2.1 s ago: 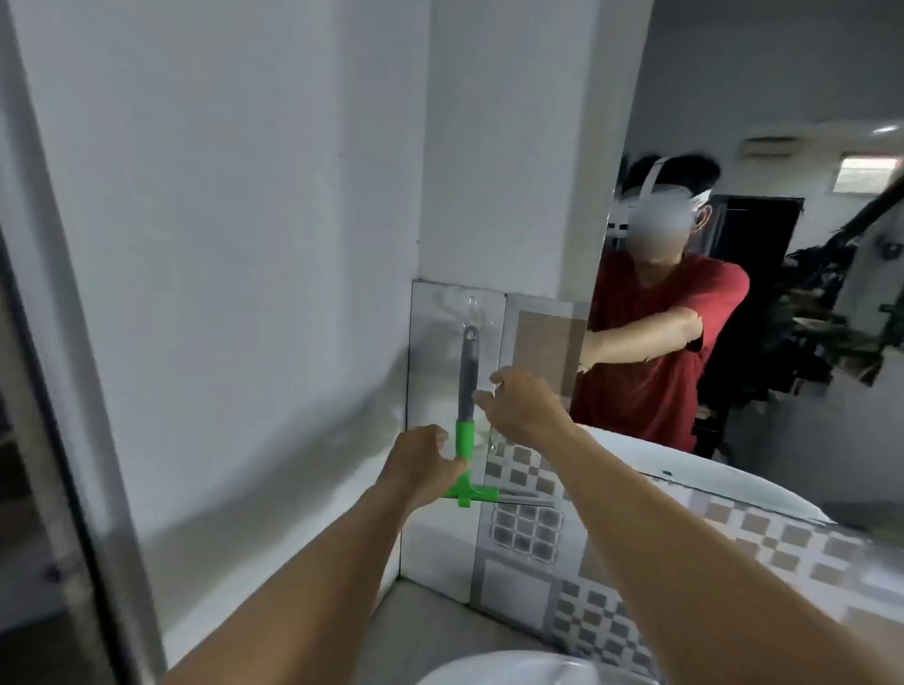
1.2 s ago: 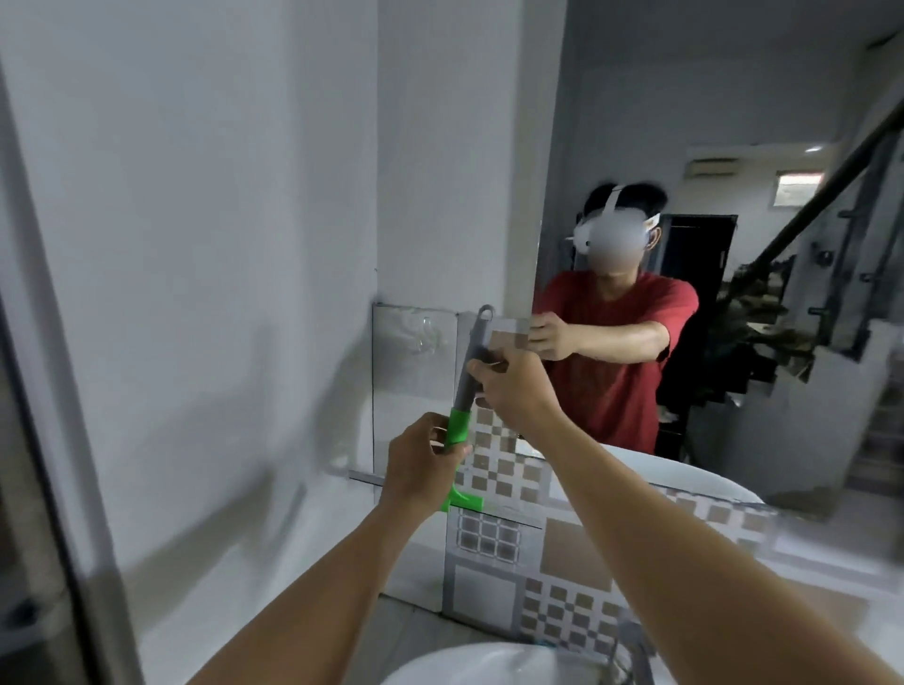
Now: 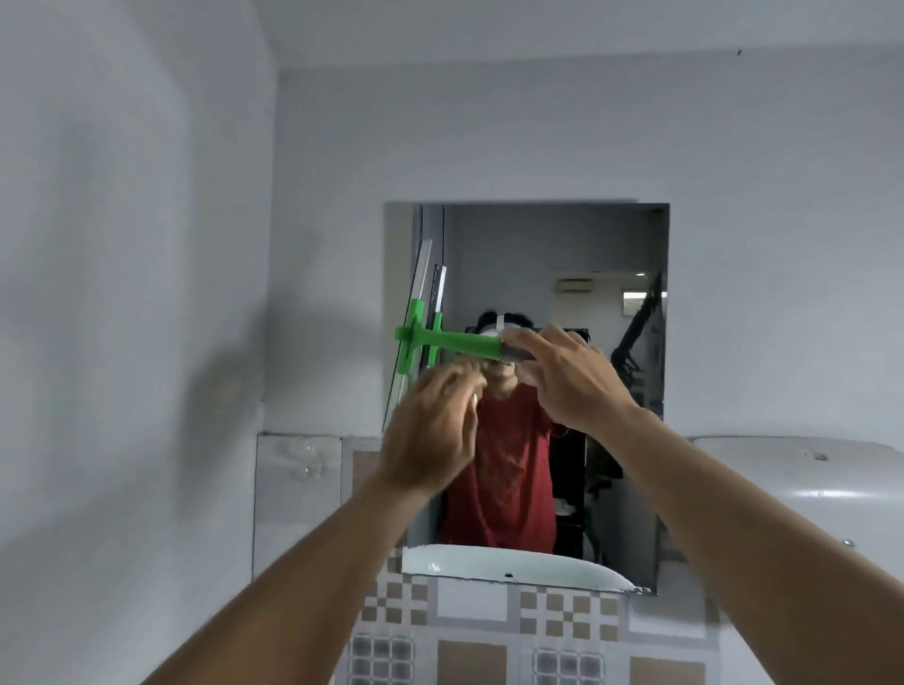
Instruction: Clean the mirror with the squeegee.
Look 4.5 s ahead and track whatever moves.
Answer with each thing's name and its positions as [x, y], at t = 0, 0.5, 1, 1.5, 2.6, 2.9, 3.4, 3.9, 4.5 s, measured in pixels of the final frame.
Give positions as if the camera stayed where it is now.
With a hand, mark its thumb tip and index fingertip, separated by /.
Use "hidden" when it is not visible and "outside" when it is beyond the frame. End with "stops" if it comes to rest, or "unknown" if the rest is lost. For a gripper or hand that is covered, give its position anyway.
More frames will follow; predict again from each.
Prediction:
green and gray squeegee: [472, 345] [459, 298] [459, 298] [465, 296] [585, 282] [624, 292] [607, 363] [533, 401] [489, 396]
left hand: [466, 397]/[477, 384] [454, 447]/[462, 385] [447, 446]/[461, 387] [446, 444]/[459, 388] [448, 459]/[459, 392] [448, 457]/[460, 392] [451, 456]/[456, 397] [423, 491]/[442, 432] [407, 488]/[439, 434]
right hand: [523, 359]/[501, 328] [528, 322]/[480, 274] [510, 299]/[479, 270] [515, 295]/[479, 269] [628, 305]/[609, 270] [661, 323]/[653, 286] [609, 412]/[628, 367] [509, 425]/[551, 398] [504, 439]/[511, 390]

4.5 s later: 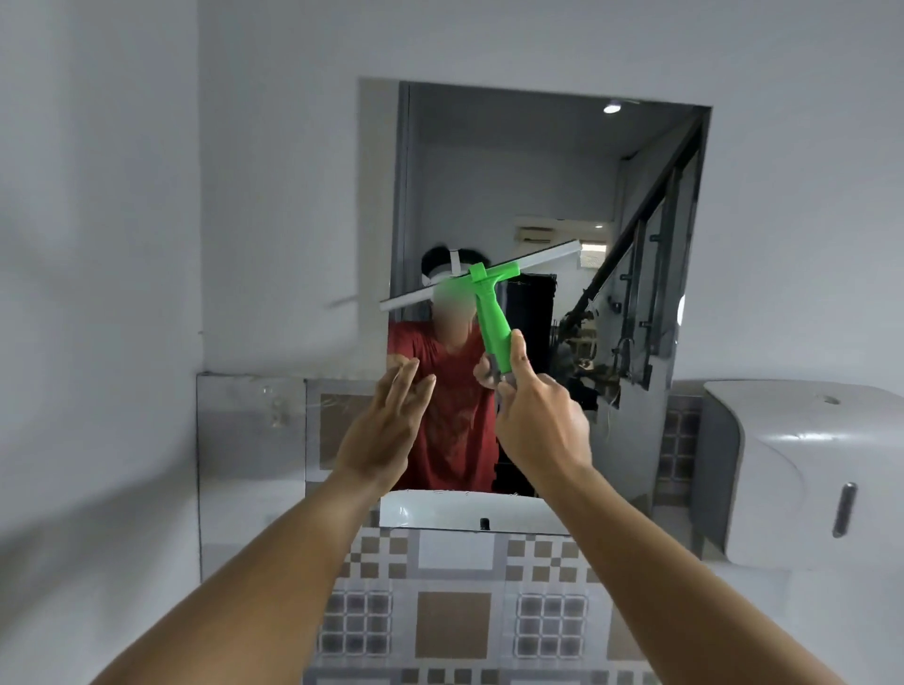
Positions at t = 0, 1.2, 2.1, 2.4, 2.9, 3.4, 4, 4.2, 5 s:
green and gray squeegee: [496, 331] [617, 389] [483, 436] [547, 446] [607, 469] [600, 532] [571, 545] [553, 552] [477, 571]
left hand: [388, 437]/[426, 376] [431, 257]/[456, 206] [435, 261]/[456, 207] [435, 283]/[450, 236] [452, 331]/[445, 282] [451, 340]/[448, 279] [452, 352]/[439, 322] [452, 354]/[438, 320] [443, 363]/[431, 329]
right hand: [512, 381]/[522, 324] [626, 439]/[639, 382] [505, 500]/[509, 428] [603, 481]/[570, 420] [643, 526]/[632, 455] [604, 594]/[625, 530] [552, 590]/[581, 546] [530, 592]/[552, 556] [437, 608]/[479, 571]

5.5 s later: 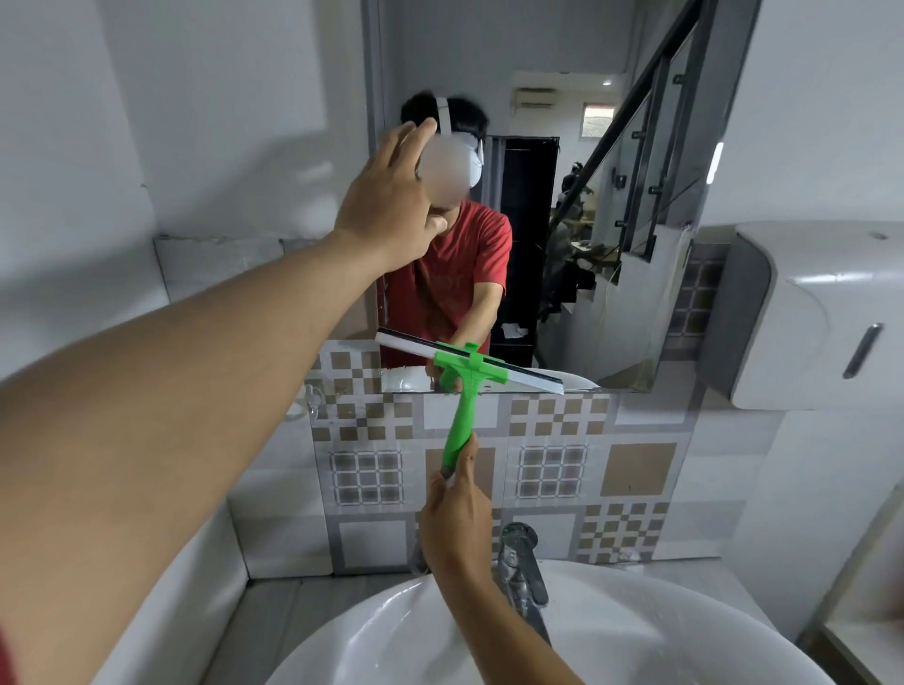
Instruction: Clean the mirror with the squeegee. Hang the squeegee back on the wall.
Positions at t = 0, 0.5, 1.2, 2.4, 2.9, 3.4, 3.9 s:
green and gray squeegee: [460, 431] [463, 432] [465, 458] [605, 512] [601, 552] [439, 574] [263, 478]
left hand: [442, 214]/[426, 166] [441, 218]/[429, 156] [442, 219]/[429, 155] [564, 518]/[582, 502] [608, 557]/[583, 523] [445, 544]/[435, 493] [262, 446]/[258, 386]
right hand: [437, 473]/[476, 429] [444, 476]/[480, 428] [458, 517]/[490, 453] [679, 515]/[648, 495] [729, 447]/[755, 309] [450, 408]/[468, 263] [258, 361]/[257, 270]

